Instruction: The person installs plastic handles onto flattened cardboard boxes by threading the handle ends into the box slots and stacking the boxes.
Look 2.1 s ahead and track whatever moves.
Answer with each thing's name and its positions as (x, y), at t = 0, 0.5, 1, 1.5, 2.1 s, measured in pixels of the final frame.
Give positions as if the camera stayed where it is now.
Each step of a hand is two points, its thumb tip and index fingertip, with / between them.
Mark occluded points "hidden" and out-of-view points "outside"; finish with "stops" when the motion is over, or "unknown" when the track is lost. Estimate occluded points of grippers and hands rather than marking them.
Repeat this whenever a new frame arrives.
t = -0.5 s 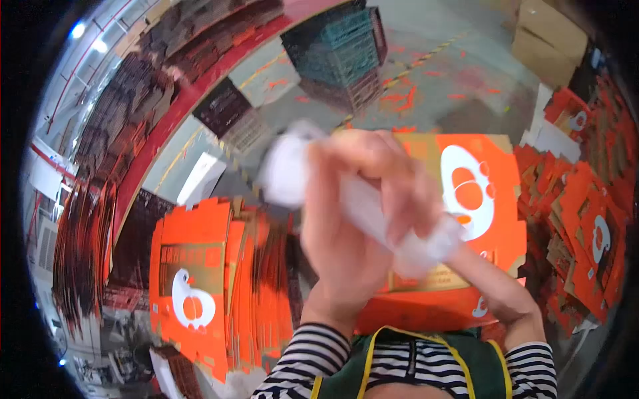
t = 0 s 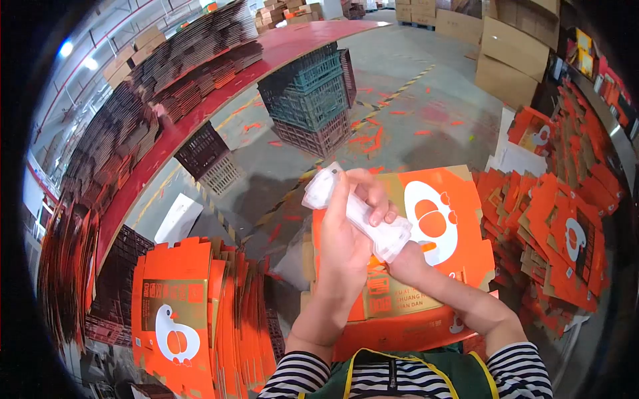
bundle of white plastic handle strips: (357, 212) (127, 381) (145, 365) (337, 233) (371, 270)
orange plastic handle: (401, 255) (398, 254) (398, 255) (404, 246) (388, 232)
left hand: (339, 171)/(360, 193) (138, 379)/outside (173, 384)/outside (335, 208)/(354, 214) (381, 253)/(392, 263)

